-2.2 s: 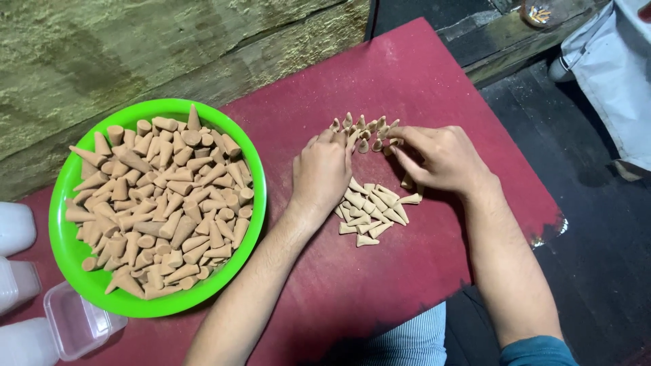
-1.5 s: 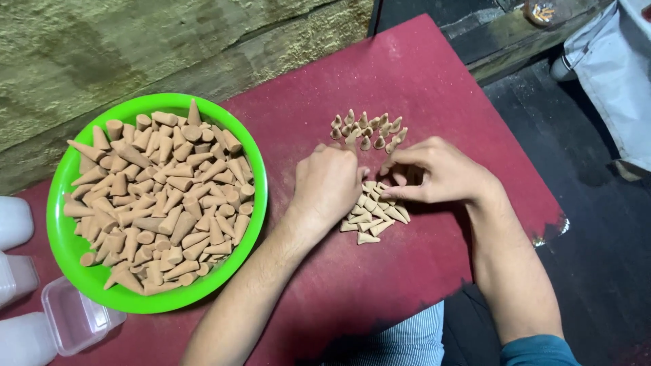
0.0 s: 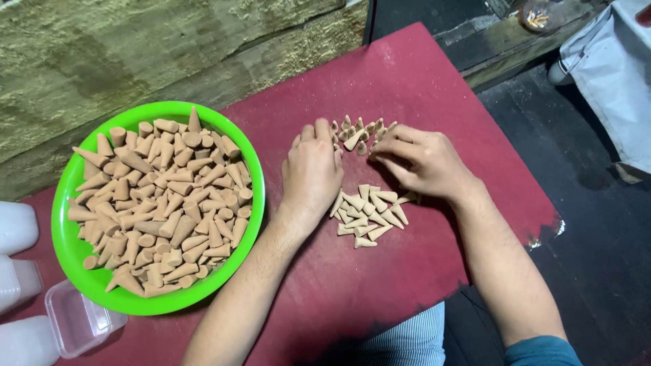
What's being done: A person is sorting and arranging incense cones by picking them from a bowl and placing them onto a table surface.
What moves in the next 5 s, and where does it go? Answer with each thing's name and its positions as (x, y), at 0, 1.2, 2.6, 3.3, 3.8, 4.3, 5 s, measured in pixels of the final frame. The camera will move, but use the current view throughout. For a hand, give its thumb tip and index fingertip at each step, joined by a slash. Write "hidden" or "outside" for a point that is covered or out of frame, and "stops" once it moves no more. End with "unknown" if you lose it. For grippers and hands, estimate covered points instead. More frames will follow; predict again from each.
tan incense cone: (354, 139) (354, 139) (358, 138) (380, 146) hidden hidden hidden
left hand: (338, 153)/(326, 139) (353, 165)/(340, 169) (350, 157)/(347, 153) (377, 160)/(372, 151) (348, 189)/(336, 184) (356, 199)/(347, 196) (367, 198)/(366, 189)
right hand: (381, 157)/(372, 152) (386, 152)/(376, 147) (395, 142)/(385, 134) (387, 141)/(381, 134) (408, 129)/(405, 125) (395, 155)/(384, 149) (396, 168)/(390, 158)

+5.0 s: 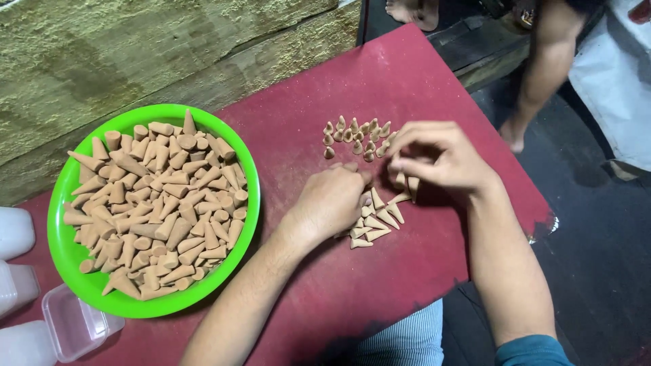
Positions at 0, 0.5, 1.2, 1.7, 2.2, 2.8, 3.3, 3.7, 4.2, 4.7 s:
tan incense cone: hidden hidden (328, 113) (317, 136) stops
tan incense cone: (401, 179) (401, 179) (401, 179) (401, 179) (401, 175) (397, 165) (348, 148) (346, 151) hidden hidden
tan incense cone: hidden hidden hidden hidden hidden hidden hidden hidden (383, 176) (293, 147)
left hand: (365, 198)/(363, 189) (374, 206)/(371, 204) (324, 117)/(333, 107) (319, 135)/(317, 133) (316, 134)/(318, 133) (359, 198)/(352, 189) (367, 212)/(372, 202) (370, 211)/(371, 208) (376, 172)/(380, 172) (302, 120)/(305, 115)
right hand: (392, 168)/(385, 158) (406, 119)/(402, 111) (421, 104)/(415, 96) (404, 170)/(405, 161) (391, 193)/(400, 170) (397, 173)/(384, 147) (359, 149)/(351, 150) (357, 144)/(348, 150) (384, 131)/(376, 125) (398, 134)/(393, 128)

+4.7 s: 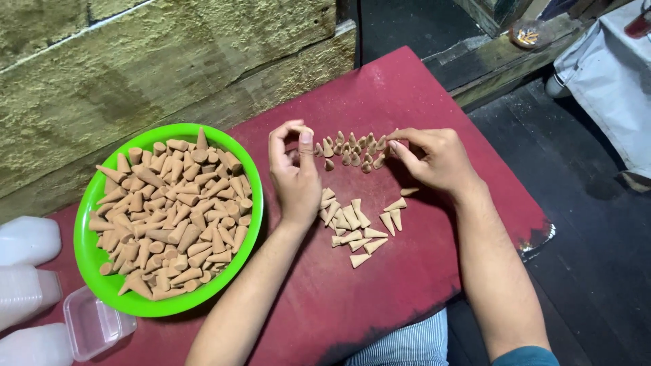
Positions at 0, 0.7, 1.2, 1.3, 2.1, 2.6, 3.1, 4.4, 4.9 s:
tan incense cone: (294, 157) (316, 161) stops
tan incense cone: (409, 191) (391, 206) (349, 173) (338, 168) (323, 184) (331, 182) (323, 185) (321, 170) (321, 170)
tan incense cone: hidden hidden hidden hidden hidden hidden hidden (327, 201) (346, 175)
left hand: (302, 132)/(304, 128) (317, 169)/(311, 154) (325, 198)/(326, 189) (324, 199)/(324, 190) (316, 194)/(320, 182) (321, 197)/(331, 185) (320, 196)/(320, 170) (319, 199)/(322, 197) (319, 206)/(325, 201)
right hand: (390, 143)/(385, 138) (402, 196)/(397, 172) (361, 178)/(350, 173) (354, 175)/(342, 169) (352, 196)/(346, 189) (363, 212)/(361, 208) (368, 195)/(358, 187) (339, 201)/(336, 198) (365, 185)/(345, 169)

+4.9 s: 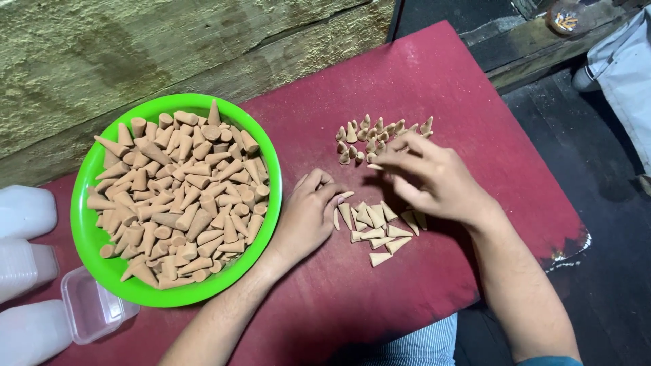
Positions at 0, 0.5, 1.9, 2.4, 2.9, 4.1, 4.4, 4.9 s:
tan incense cone: (374, 167) (391, 164) hidden hidden hidden hidden hidden hidden
tan incense cone: (344, 195) (327, 175) (335, 154) (335, 154) (335, 154) hidden hidden hidden
tan incense cone: hidden hidden (388, 179) (365, 179) (365, 179) (362, 179) (364, 178) (367, 175)
tan incense cone: hidden hidden hidden (368, 210) (333, 170) (336, 166) stops
tan incense cone: hidden hidden hidden hidden hidden hidden (359, 210) (348, 194)
left hand: (339, 197)/(346, 192) (327, 174)/(334, 168) (367, 224)/(375, 214) (364, 215)/(372, 209) (333, 174)/(336, 160) (354, 212)/(343, 215) (358, 225)/(365, 219) (346, 217)/(355, 214)
right hand: (394, 179)/(375, 160) (388, 172)/(382, 160) (386, 188)/(383, 176) (383, 178)/(378, 169) (388, 223)/(391, 212) (376, 184)/(364, 180) (374, 184)/(378, 179) (378, 183)/(372, 174)

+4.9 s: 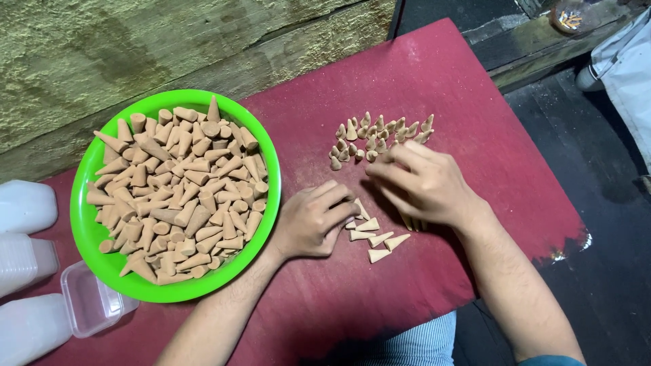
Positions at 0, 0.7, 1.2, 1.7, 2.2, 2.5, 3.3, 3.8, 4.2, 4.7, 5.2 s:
tan incense cone: (347, 192) (331, 167) (320, 157) stops
tan incense cone: hidden (340, 214) (340, 214) (340, 214) (340, 213) (349, 212) (411, 169) stops
tan incense cone: (332, 215) (332, 215) (332, 215) (332, 215) (332, 215) (332, 215) (339, 193) (343, 178) stops
tan incense cone: (367, 225) (367, 225) (367, 225) (367, 225) (367, 225) (367, 225) (367, 225) (366, 232) (364, 215) (360, 185) (356, 178)
tan incense cone: hidden (346, 225) (346, 225) (346, 225) (346, 225) (346, 225) (346, 225) (346, 225) (346, 225) (343, 221) (331, 182)
left hand: (345, 215)/(354, 212) (327, 169)/(335, 161) (317, 161)/(321, 150) (320, 165)/(324, 149) (312, 170)/(314, 140) (317, 172)/(321, 152) (322, 223)/(347, 218) (343, 182)/(344, 173) (342, 177)/(344, 159) (355, 220)/(341, 220) (336, 182)/(337, 183)
right hand: (378, 181)/(371, 172) (360, 218)/(372, 208) (370, 173)/(362, 168) (371, 168)/(356, 163) (359, 219)/(343, 215) (360, 211)/(357, 209) (410, 181)/(399, 165) (371, 238)/(368, 230) (371, 219)/(352, 212) (369, 185)/(361, 180) (371, 192)/(359, 184)

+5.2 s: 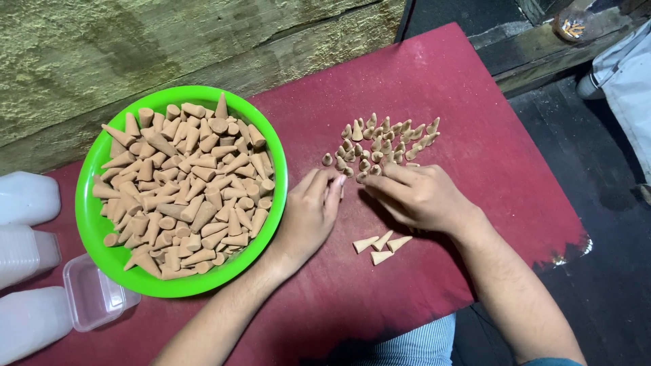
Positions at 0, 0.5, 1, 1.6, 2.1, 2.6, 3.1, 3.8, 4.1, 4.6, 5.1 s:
tan incense cone: (380, 257) (380, 257) (380, 257) (380, 257) (378, 273) (375, 273) (375, 273) (375, 273) (375, 273) (375, 273) hidden
tan incense cone: (364, 244) (366, 247) (400, 206) (424, 160) (424, 160) (424, 160) (424, 160) hidden hidden hidden hidden
tan incense cone: (382, 241) (382, 241) (382, 241) (384, 236) (381, 255) (339, 166) (327, 157) (326, 159) (326, 159) hidden hidden
tan incense cone: hidden hidden (402, 224) (402, 224) (402, 224) (398, 218) (446, 131) (437, 157) stops
tan incense cone: hidden hidden hidden (422, 202) (422, 202) (422, 202) (422, 202) (422, 202) (422, 202) (422, 206) (435, 185)
left hand: (341, 180)/(343, 181) (335, 173)/(339, 170) (353, 203)/(347, 204) (387, 243)/(377, 237) (380, 259)/(374, 255) (335, 169)/(342, 160) (320, 157)/(327, 145) (315, 159)/(328, 138) (310, 176)/(318, 153) (367, 196)/(357, 178) (385, 274)/(380, 264)
right hand: (376, 191)/(365, 183) (364, 259)/(366, 248) (395, 216)/(389, 215) (426, 167)/(428, 153) (410, 224)/(406, 200) (392, 233)/(401, 216) (452, 127)/(451, 125) (440, 168)/(439, 150) (445, 162)/(452, 164) (426, 209)/(418, 198) (434, 195)/(431, 183)

